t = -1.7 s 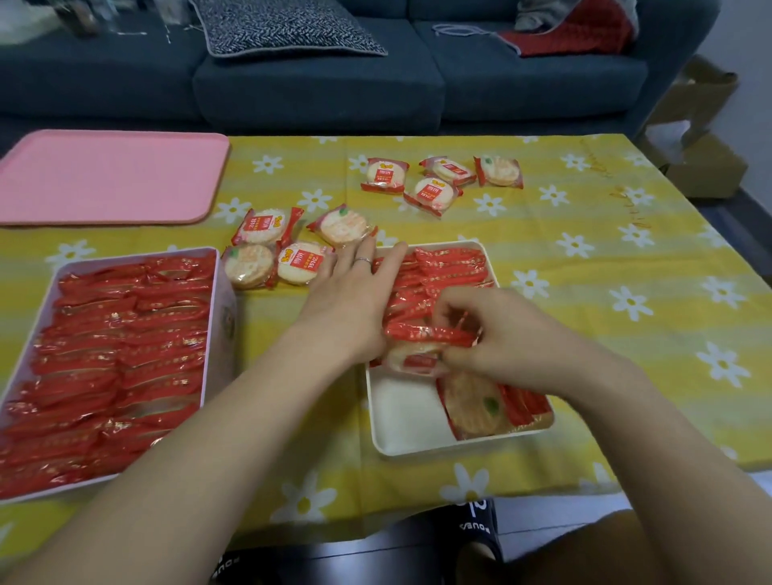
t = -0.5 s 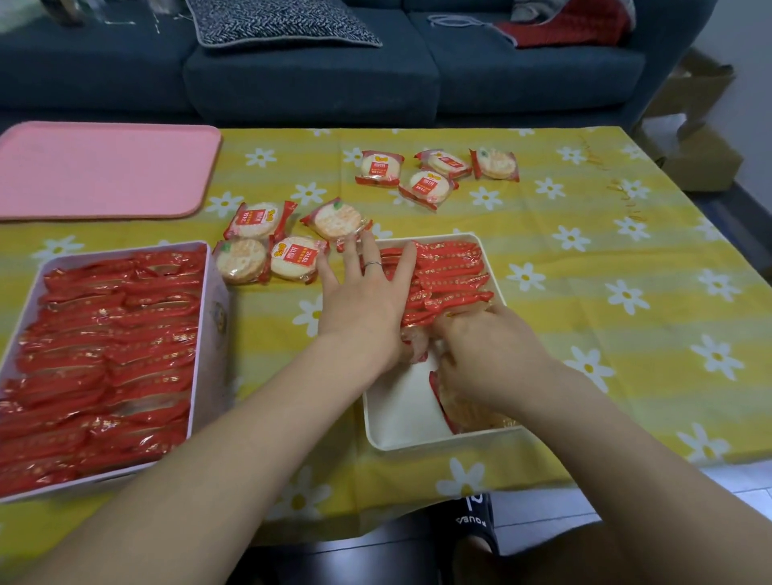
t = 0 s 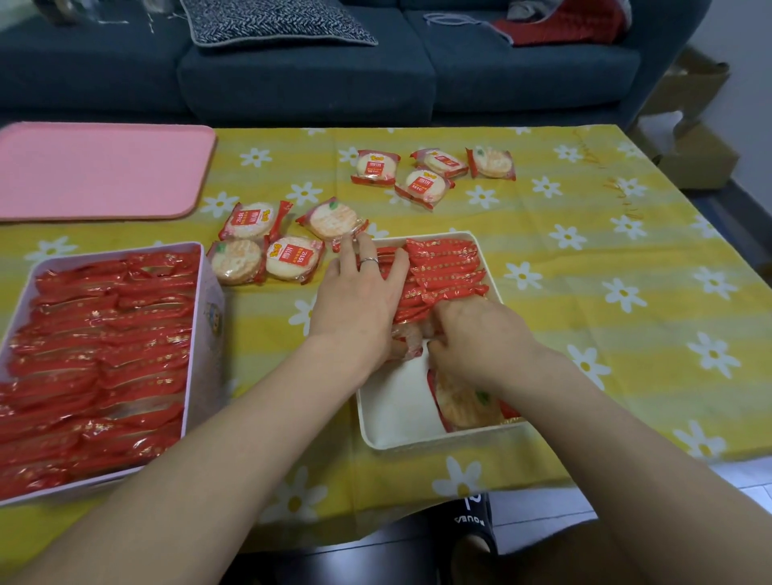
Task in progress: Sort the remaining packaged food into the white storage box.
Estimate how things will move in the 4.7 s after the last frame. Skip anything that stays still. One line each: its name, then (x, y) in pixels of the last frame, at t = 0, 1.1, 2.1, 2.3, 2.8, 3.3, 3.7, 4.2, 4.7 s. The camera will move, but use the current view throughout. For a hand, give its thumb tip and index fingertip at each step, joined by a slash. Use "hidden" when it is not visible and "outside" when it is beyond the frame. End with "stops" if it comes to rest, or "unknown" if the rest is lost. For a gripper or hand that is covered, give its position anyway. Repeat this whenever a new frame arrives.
red-edged rice cracker packet: (464, 402) (464, 402) (464, 402) (464, 402) (454, 398) (464, 296) (450, 274) (471, 312) (452, 323)
left hand: (405, 324)/(400, 237) (405, 339)/(419, 292) (405, 329)/(422, 232) (397, 329)/(422, 232) (419, 347)/(423, 231) (453, 342)/(448, 282) (444, 294)/(434, 261) (423, 350)/(434, 251) (420, 338)/(437, 251)
right hand: (433, 329)/(436, 329) (421, 344)/(433, 342) (422, 355)/(429, 357) (433, 357)/(443, 354) (436, 361)/(427, 353) (478, 271)/(479, 272) (486, 240)/(470, 230) (490, 318)/(470, 302) (469, 321)/(463, 293)

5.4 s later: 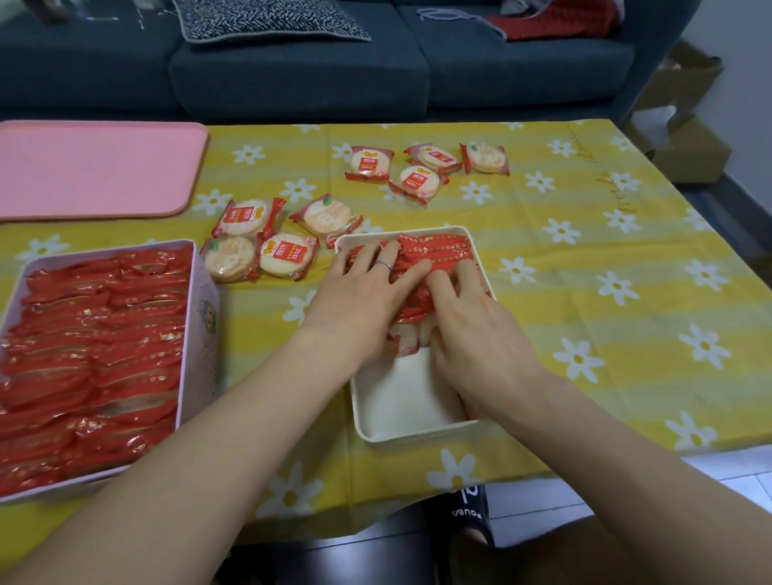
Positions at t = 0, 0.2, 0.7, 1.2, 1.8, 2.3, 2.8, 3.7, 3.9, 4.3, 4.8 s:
red-edged rice cracker packet: (429, 323) (451, 321) stops
red-edged rice cracker packet: (468, 408) (468, 408) (468, 408) (468, 408) (468, 408) (445, 384) (428, 299) (401, 345) (388, 355) (397, 351) (400, 346)
left hand: (397, 317)/(430, 247) (405, 321)/(428, 246) (399, 339)/(409, 234) (377, 330)/(401, 229) (393, 331)/(401, 230) (412, 340)/(404, 232) (412, 341)/(422, 282) (377, 338)/(381, 288) (376, 354)/(392, 272) (397, 353)/(389, 248) (390, 341)/(394, 246)
right hand: (444, 326)/(433, 290) (428, 366)/(405, 338) (415, 362)/(393, 337) (422, 356)/(405, 336) (472, 344)/(453, 326) (430, 345)/(425, 334) (445, 269)/(442, 268) (423, 357)/(423, 339) (404, 343)/(410, 322) (410, 342)/(428, 335) (421, 382)/(391, 367)

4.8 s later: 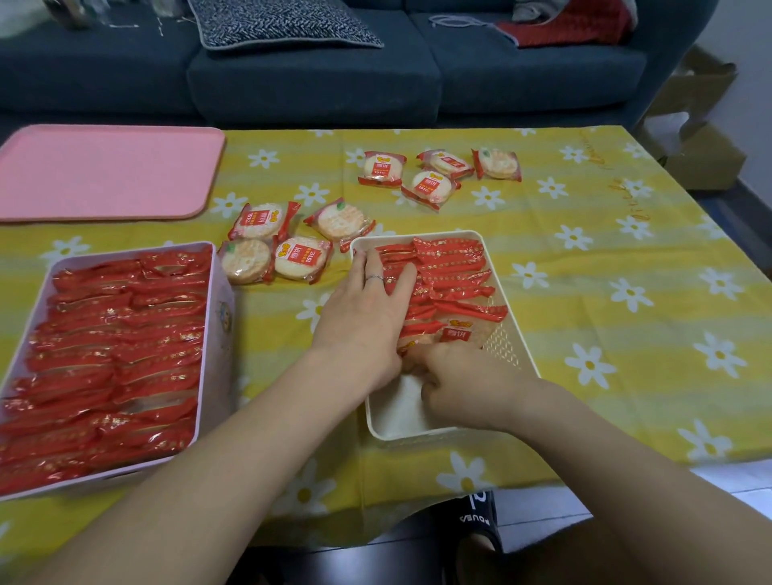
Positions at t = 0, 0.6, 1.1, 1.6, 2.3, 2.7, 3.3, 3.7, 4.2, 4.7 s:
red-label rice cracker packet: (382, 169) (382, 169) (382, 169) (382, 169) (382, 169) (382, 169) (382, 169) (382, 169) (390, 166) (423, 158)
rice cracker packet with green mark: (497, 164) (497, 164) (497, 164) (497, 164) (497, 164) (497, 164) (497, 164) (497, 164) (484, 159) (453, 142)
left hand: (403, 344)/(409, 251) (420, 350)/(408, 247) (426, 338)/(409, 242) (420, 345)/(405, 236) (436, 354)/(413, 244) (432, 349)/(409, 243) (416, 202)/(380, 177) (388, 161)/(353, 145) (399, 177)/(374, 153) (436, 171)/(427, 176)
right hand: (434, 385)/(404, 370) (432, 387)/(417, 382) (431, 370)/(416, 373) (446, 366)/(447, 375) (464, 361)/(468, 365) (456, 369)/(456, 377) (477, 265)/(476, 280) (479, 150)/(496, 139) (479, 158)/(495, 158) (457, 133)/(467, 136)

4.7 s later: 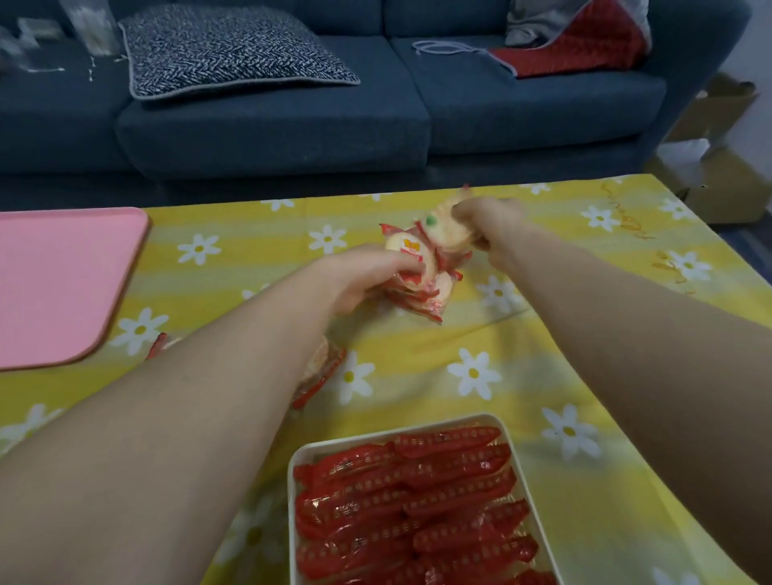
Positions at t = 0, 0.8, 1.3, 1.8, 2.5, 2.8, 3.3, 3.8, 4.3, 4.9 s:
red-label rice cracker packet: (409, 257) (284, 287) (185, 357) (176, 381) (62, 461) (86, 461) (54, 448) outside hidden hidden
red-label rice cracker packet: (451, 255) (426, 307) hidden hidden hidden hidden hidden hidden hidden hidden
rice cracker packet with green mark: (449, 224) (418, 280) (330, 276) (279, 346) (247, 375) (245, 385) (244, 367) (260, 256) outside outside
red-label rice cracker packet: (176, 366) (176, 366) (146, 382) hidden hidden hidden hidden hidden hidden hidden
rice cracker packet with green mark: (139, 451) (139, 451) (139, 451) (139, 451) (148, 476) (162, 478) (177, 452) (208, 347) hidden hidden
red-label rice cracker packet: (220, 445) (220, 445) (220, 445) (220, 445) (220, 445) (220, 445) (226, 467) hidden hidden hidden
rice cracker packet with green mark: (316, 364) (316, 364) (316, 364) (304, 379) (258, 433) (276, 437) (269, 421) (332, 325) hidden hidden
left hand: (428, 272)/(415, 272) (311, 288)/(297, 290) (219, 360)/(187, 336) (210, 382)/(174, 377) (126, 469)/(144, 449) (149, 448)/(162, 458) (130, 423)/(187, 382) (142, 238)/(182, 254) outside outside
right hand: (454, 213)/(467, 214) (414, 276)/(436, 274) (324, 280)/(350, 267) (266, 357)/(291, 340) (240, 380)/(244, 374) (220, 403)/(234, 396) (228, 370)/(228, 374) (294, 236)/(272, 240) outside outside/(572, 578)

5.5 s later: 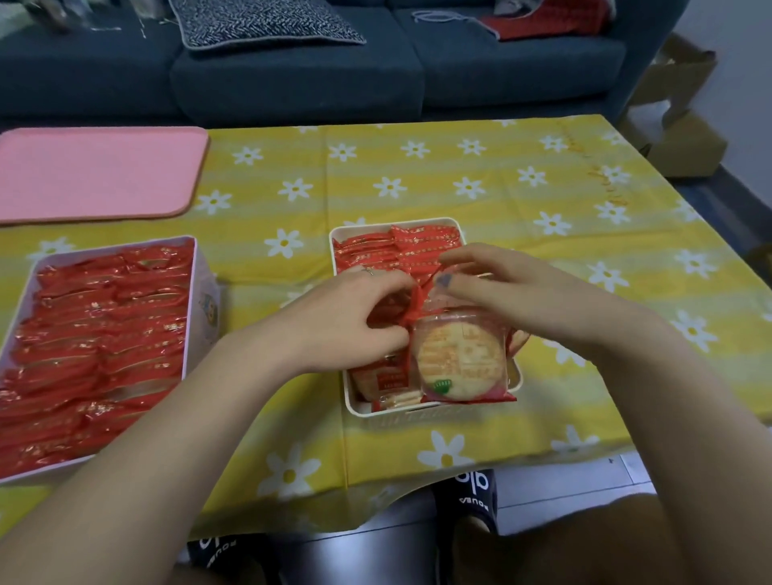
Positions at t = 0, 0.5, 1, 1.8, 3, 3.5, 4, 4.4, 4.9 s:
rice cracker packet with green mark: (460, 356) (386, 584) stops
left hand: (407, 329)/(419, 300) (420, 321)/(436, 355) (431, 303)/(428, 275) (428, 283)/(430, 260) (445, 288)/(436, 280) (438, 270)/(427, 264) (441, 328)/(444, 281) (410, 357)/(426, 292) (405, 350)/(419, 295)
right hand: (434, 278)/(430, 269) (468, 290)/(454, 267) (453, 285)/(435, 268) (481, 312)/(467, 305) (494, 276)/(493, 264) (480, 283)/(475, 254) (489, 309)/(471, 281) (492, 313)/(479, 296) (489, 310)/(470, 301)

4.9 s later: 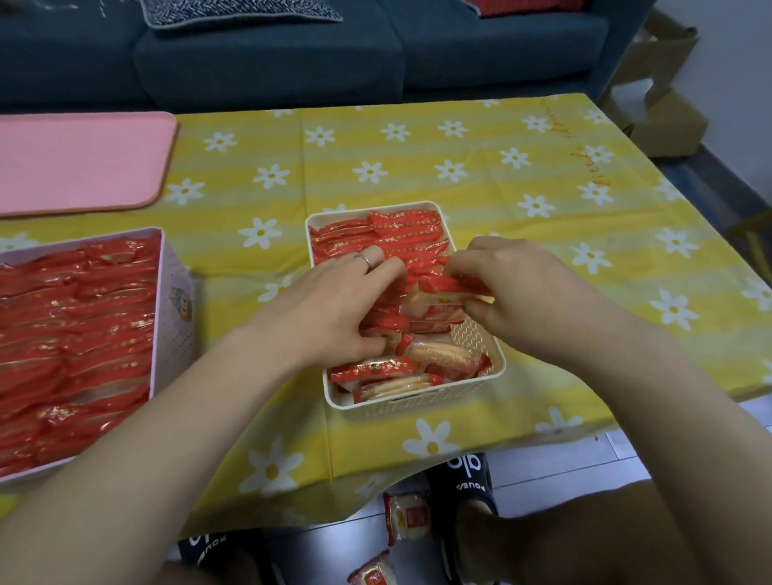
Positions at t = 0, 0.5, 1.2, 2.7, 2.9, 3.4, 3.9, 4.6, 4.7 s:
left hand: (386, 339)/(399, 282) (388, 332)/(388, 292) (390, 330)/(386, 290) (390, 346)/(398, 307) (379, 347)/(393, 304) (398, 332)/(396, 284) (392, 337)/(373, 300) (367, 329)/(357, 327) (367, 330)/(358, 329)
right hand: (470, 295)/(451, 286) (436, 305)/(426, 283) (422, 344)/(422, 313) (455, 330)/(442, 313) (450, 332)/(443, 315) (422, 333)/(418, 300) (413, 345)/(429, 341) (425, 393)/(408, 377) (420, 390)/(406, 377)

